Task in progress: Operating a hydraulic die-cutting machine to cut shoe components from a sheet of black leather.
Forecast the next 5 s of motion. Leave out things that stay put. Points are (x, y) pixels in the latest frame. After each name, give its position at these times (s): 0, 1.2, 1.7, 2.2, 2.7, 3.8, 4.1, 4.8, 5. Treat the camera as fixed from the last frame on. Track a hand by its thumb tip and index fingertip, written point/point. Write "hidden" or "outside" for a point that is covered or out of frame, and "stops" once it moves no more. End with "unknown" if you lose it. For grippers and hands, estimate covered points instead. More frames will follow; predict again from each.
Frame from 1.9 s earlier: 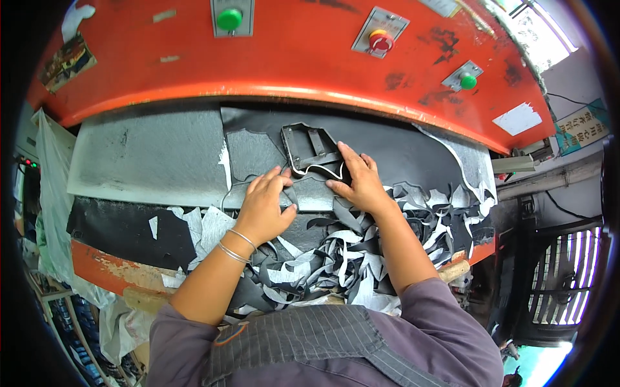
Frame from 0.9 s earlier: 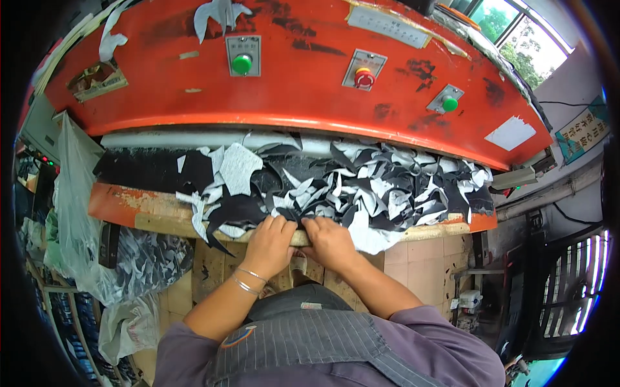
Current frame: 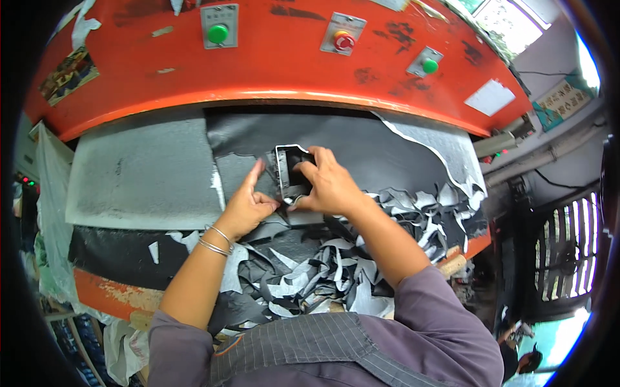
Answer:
metal cutting die: (294, 172) (350, 167) (351, 167) hidden hidden (340, 208) (371, 158) (373, 164) (373, 169)
sliding cutting table with wooden handle: (281, 223) (281, 223) (281, 223) (281, 223) (302, 188) (355, 217) stops
cut leather piece with grey backing: hidden hidden hidden hidden hidden (317, 175) (324, 173) (196, 233) (178, 257)
left hand: (276, 205)/(262, 164) (195, 283)/(191, 285) (203, 225)/(191, 216) (240, 210)/(229, 230) (330, 306)/(331, 293) (334, 215)/(325, 198) (334, 168)/(319, 182) (195, 240)/(201, 255) (172, 264)/(149, 259)
right hand: (294, 208)/(299, 168) (364, 197)/(366, 161) (390, 166)/(408, 139) (452, 159)/(464, 141) (344, 300)/(346, 288) (368, 241)/(352, 211) (382, 181)/(379, 155) (393, 194)/(393, 167) (393, 198)/(392, 172)

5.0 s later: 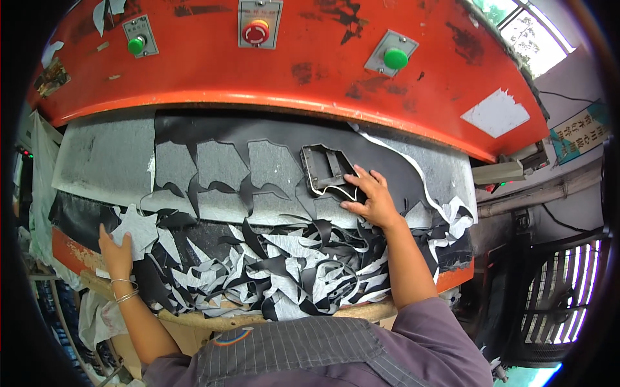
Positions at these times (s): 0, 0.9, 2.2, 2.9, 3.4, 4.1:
metal cutting die: (328, 171) hidden (362, 184) (388, 170) (394, 173) (395, 171)
cut leather piece with grey backing: (136, 230) (120, 220) stops
left hand: (122, 234)/(105, 226) (137, 173)/(140, 182) (346, 236)/(336, 207) (275, 209)/(259, 184) (359, 220)/(355, 201) (340, 208)/(332, 190)
right hand: (343, 207)/(347, 177) (369, 205)/(379, 199) (357, 201)/(358, 172) (365, 191)/(368, 167) (388, 208)/(398, 177) (392, 211)/(412, 182)

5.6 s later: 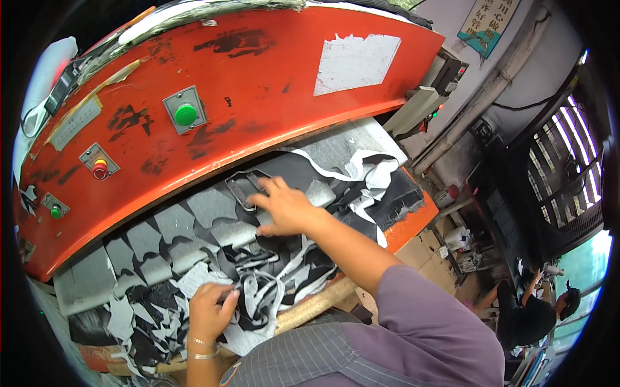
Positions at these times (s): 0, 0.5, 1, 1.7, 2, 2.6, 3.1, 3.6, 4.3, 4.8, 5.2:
metal cutting die: (248, 189) (246, 195) (287, 165) (293, 175) (294, 175) (292, 170) (289, 175) hidden hidden hidden (277, 168)
sliding cutting table with wooden handle: (218, 252) (231, 256) (231, 256) (231, 256) (231, 256) (231, 256) (231, 256) (231, 256) (231, 256) (221, 223) (228, 224)
left hand: (235, 295)/(231, 293) (253, 240)/(233, 206) (283, 280)/(273, 268) (299, 233)/(289, 216) (302, 237)/(293, 222) (297, 238)/(288, 225) (294, 239)/(282, 219) (85, 246)/(75, 247) (71, 253)/(84, 262) (258, 304)/(251, 307) (254, 319)/(244, 320)
right hand: (263, 231)/(253, 200) (253, 229)/(250, 199) (279, 184)/(295, 177) (311, 201)/(309, 174) (314, 201)/(313, 176) (308, 198)/(308, 174) (310, 201)/(308, 175) (219, 213)/(227, 178) (193, 206)/(205, 198) (281, 289)/(290, 282) (289, 305)/(292, 293)

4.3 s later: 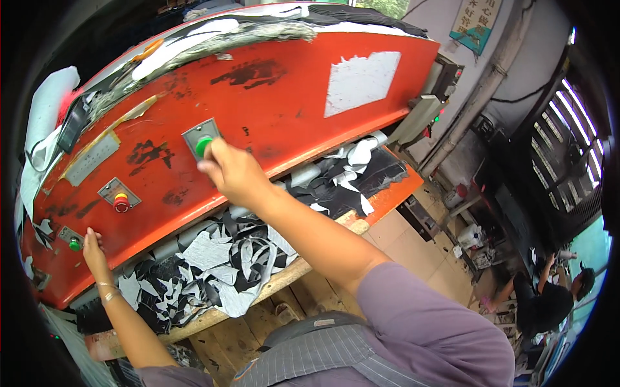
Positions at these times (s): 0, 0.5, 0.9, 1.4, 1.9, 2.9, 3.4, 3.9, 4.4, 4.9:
metal cutting die: hidden hidden (276, 156) (276, 156) (278, 157) (288, 160) (287, 159) (287, 159) (286, 158) (342, 169)
sliding cutting table with wooden handle: (223, 218) (236, 209) (240, 209) (236, 234) (236, 234) (236, 234) (236, 234) (232, 217) (237, 244) (237, 245)
left hand: (88, 228)/(98, 239) (258, 276)/(252, 280) (254, 289)/(244, 291) (263, 200)/(256, 190) (273, 213)/(268, 200) (148, 228)/(138, 221) (100, 252)/(82, 243) (247, 295)/(244, 297) (245, 290)/(241, 294) (298, 209)/(293, 199)
right hand: (203, 164)/(213, 158) (281, 261)/(290, 256) (287, 274)/(292, 265) (291, 168)/(288, 140) (294, 180)/(292, 142) (290, 178)/(296, 153) (211, 180)/(226, 166) (297, 273)/(293, 268) (278, 176)/(298, 159) (344, 183)/(332, 178)

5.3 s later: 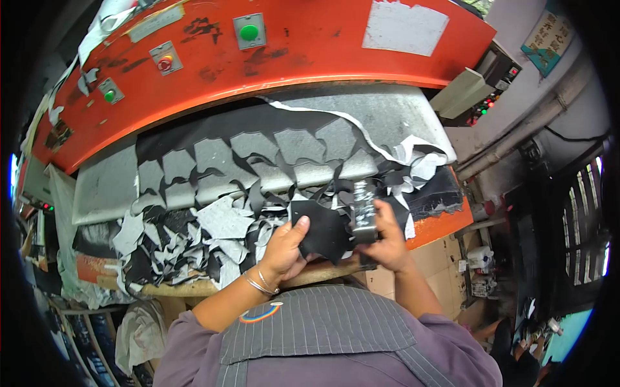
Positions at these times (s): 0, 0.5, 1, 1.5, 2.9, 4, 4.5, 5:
metal cutting die: (364, 211) (367, 221) (380, 227) stops
cut leather piece with grey backing: (129, 232) (129, 232) (129, 232) (138, 230) (139, 249) (182, 317) outside hidden
cut leather piece with grey backing: (307, 222) (307, 222) (329, 229) (339, 229) (315, 218) hidden hidden hidden
black cut leather piece: (321, 230) (216, 254) (220, 243) hidden (135, 223) (168, 303) outside hidden
left hand: (305, 217)/(320, 218) (203, 249)/(209, 241) (216, 245)/(199, 223) (155, 241)/(146, 231) (137, 235)/(133, 222) (178, 312)/(175, 303) outside (150, 319)/(148, 312)
right hand: (355, 250)/(355, 224) (356, 234)/(358, 205) (338, 235)/(347, 203) (362, 218)/(368, 210) (340, 211)/(347, 202) (347, 168)/(344, 153) (269, 211)/(260, 211) (339, 133)/(350, 127)

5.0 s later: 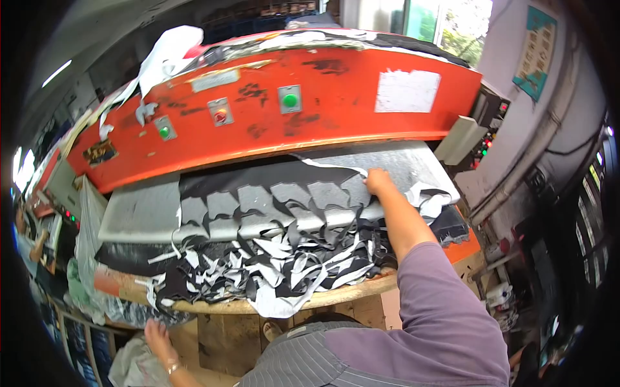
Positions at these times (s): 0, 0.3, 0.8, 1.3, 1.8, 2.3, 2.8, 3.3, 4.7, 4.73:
metal cutting die: (396, 239) (396, 239) (396, 239) (387, 245) (305, 199) (212, 193) (212, 193) (195, 190) stops
black leather sheet: (271, 174) (269, 176) (306, 175) (278, 181) stops
left hand: (158, 340)/(157, 335) (221, 256)/(209, 249) (216, 296)/(210, 296) (208, 222)/(200, 220) (216, 223)/(208, 213) (222, 225)/(208, 205) (222, 224)/(211, 206) (191, 206)/(187, 197) (209, 269)/(214, 268) (207, 255)/(214, 252)
right hand: (354, 182)/(363, 177) (366, 181)/(368, 179) (418, 183)/(418, 180) (399, 279)/(400, 247) (342, 240)/(345, 217) (247, 217)/(247, 188) (249, 220)/(252, 190) (253, 187)/(259, 162) (231, 233)/(234, 208) (229, 219)/(231, 191)

